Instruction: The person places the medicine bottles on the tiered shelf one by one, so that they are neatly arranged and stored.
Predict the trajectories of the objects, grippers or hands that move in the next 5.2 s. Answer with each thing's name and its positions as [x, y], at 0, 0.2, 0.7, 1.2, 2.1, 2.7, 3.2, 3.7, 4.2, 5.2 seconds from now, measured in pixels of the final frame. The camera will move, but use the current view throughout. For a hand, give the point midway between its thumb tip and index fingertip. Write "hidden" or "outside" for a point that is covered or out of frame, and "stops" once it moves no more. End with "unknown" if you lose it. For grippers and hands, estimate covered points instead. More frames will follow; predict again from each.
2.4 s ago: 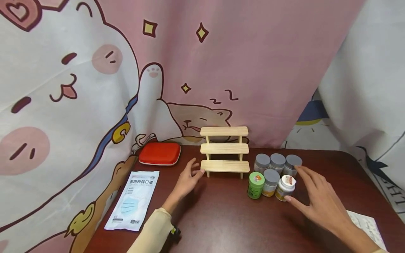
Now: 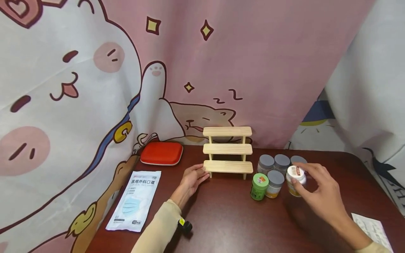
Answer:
small white medicine bottle: [296, 180] [293, 175] [271, 157] [251, 144] [227, 125] [221, 122] [217, 121] stops
right hand: [299, 173] [296, 168] [277, 152] [259, 140] [238, 124] [230, 117] [223, 117] [219, 114] [219, 115] [243, 139]

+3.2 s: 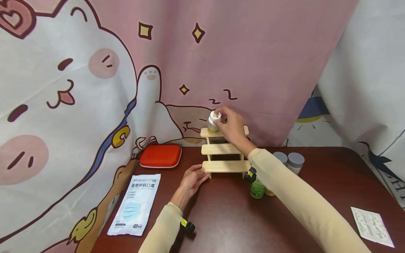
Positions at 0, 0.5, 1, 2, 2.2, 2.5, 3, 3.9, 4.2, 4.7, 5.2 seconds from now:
gray-lidded jar with yellow label: [271, 183] [271, 183] [271, 183] [271, 183] [271, 183] [271, 183] [271, 183] [272, 181] [272, 181] [275, 180] [274, 163]
right hand: [219, 118] [215, 115] [215, 116] [239, 138] [253, 150] [262, 160] [275, 173] [278, 175] [278, 174] [281, 173] [281, 157]

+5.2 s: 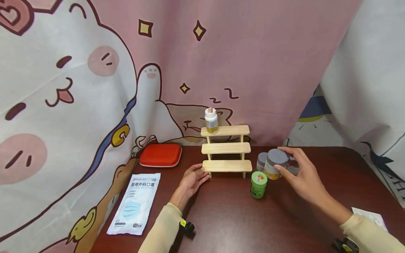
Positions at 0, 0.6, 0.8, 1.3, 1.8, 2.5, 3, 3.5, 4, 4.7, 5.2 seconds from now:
gray-lidded jar with yellow label: [275, 164] [262, 137] [255, 133] [240, 120] [233, 118] [227, 119] stops
right hand: [282, 157] [271, 134] [263, 128] [249, 115] [242, 111] [233, 111] [230, 110] [234, 113] [244, 118] [253, 134] [256, 156]

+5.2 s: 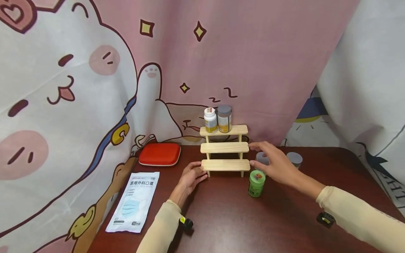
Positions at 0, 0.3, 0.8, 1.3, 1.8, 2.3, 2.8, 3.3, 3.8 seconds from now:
green medicine bottle: [256, 183] [256, 183] [256, 183] [256, 184] [256, 184] [256, 184] [256, 172] [256, 160] [251, 147]
right hand: [254, 155] [252, 170] [258, 177] [258, 177] [257, 178] [257, 177] [259, 165] [259, 156] [255, 144]

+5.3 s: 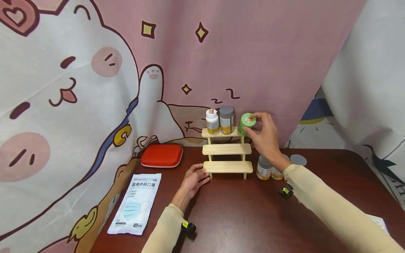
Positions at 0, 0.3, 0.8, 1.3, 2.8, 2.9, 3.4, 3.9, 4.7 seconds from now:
right hand: [253, 122] [251, 119] [249, 114] [248, 113] [265, 119] [268, 122] [278, 138] [296, 144] [304, 156]

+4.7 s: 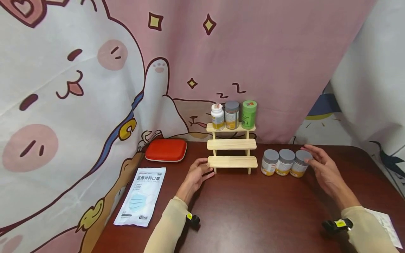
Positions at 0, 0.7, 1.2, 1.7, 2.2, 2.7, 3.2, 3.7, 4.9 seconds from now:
gray-lidded jar with yellow label: [301, 164] [305, 163] [305, 164] [312, 159] [321, 147] [308, 133] [275, 132] [251, 137] [226, 134]
right hand: [310, 153] [309, 157] [309, 158] [316, 152] [317, 138] [299, 125] [274, 125] [251, 129] [227, 129]

